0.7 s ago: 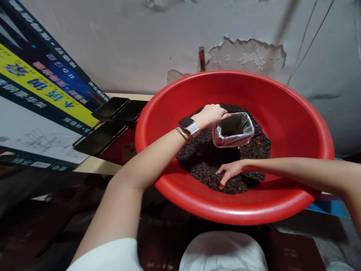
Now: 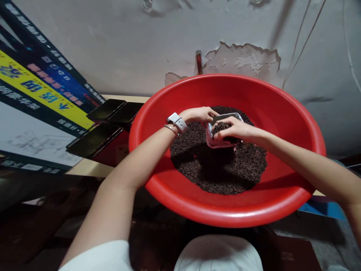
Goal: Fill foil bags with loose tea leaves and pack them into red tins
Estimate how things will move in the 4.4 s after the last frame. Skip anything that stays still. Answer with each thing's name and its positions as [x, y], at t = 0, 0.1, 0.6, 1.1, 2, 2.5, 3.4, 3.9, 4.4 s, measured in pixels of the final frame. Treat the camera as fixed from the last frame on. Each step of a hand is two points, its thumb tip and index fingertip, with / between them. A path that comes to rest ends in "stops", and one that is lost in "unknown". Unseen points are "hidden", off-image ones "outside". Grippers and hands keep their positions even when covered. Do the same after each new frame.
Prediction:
right hand: [214, 137]/[214, 137] [216, 128]/[216, 127] [219, 131]/[215, 128] [231, 193]/[196, 179] [217, 193]/[205, 178] [249, 165]/[239, 162] [235, 170]/[241, 153] unknown

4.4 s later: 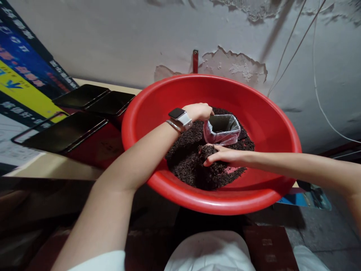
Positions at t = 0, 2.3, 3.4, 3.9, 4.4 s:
right hand: [205, 165]/[199, 156] [255, 151]/[246, 148] [243, 138]/[246, 136] unknown

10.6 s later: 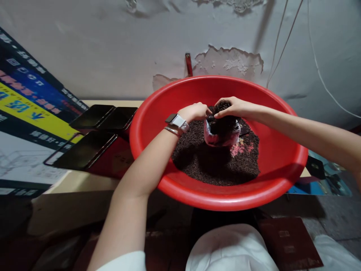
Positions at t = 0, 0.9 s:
left hand: [207, 118]/[212, 115] [208, 120]/[210, 122]
right hand: [215, 118]/[214, 112] [221, 132]/[217, 131]

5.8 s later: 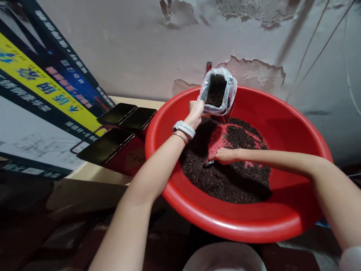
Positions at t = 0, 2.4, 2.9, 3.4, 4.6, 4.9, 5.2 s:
red tin lined with a bag: [218, 95] hidden [222, 136] [223, 139] [225, 141] stops
small flat metal scoop: [209, 163] hidden [262, 156] [253, 152] stops

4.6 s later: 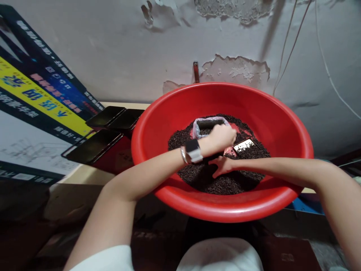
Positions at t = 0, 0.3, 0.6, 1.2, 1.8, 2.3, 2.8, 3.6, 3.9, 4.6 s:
left hand: [235, 139]/[235, 140] [195, 91]/[195, 95] [192, 88]/[193, 90] [202, 198]/[221, 167] [214, 191]/[224, 169] [227, 129]/[230, 117] [218, 114]/[216, 108] [232, 194]/[248, 169] [236, 181]/[245, 170] [222, 117]/[221, 110]
right hand: [213, 179]/[207, 165] [208, 175]/[203, 163] [202, 128]/[202, 120] [232, 110]/[232, 112] [234, 113]/[234, 111] [232, 112]/[232, 111] [232, 114]/[232, 113] [232, 116]/[231, 113] [231, 117]/[229, 113] [235, 117]/[233, 114]

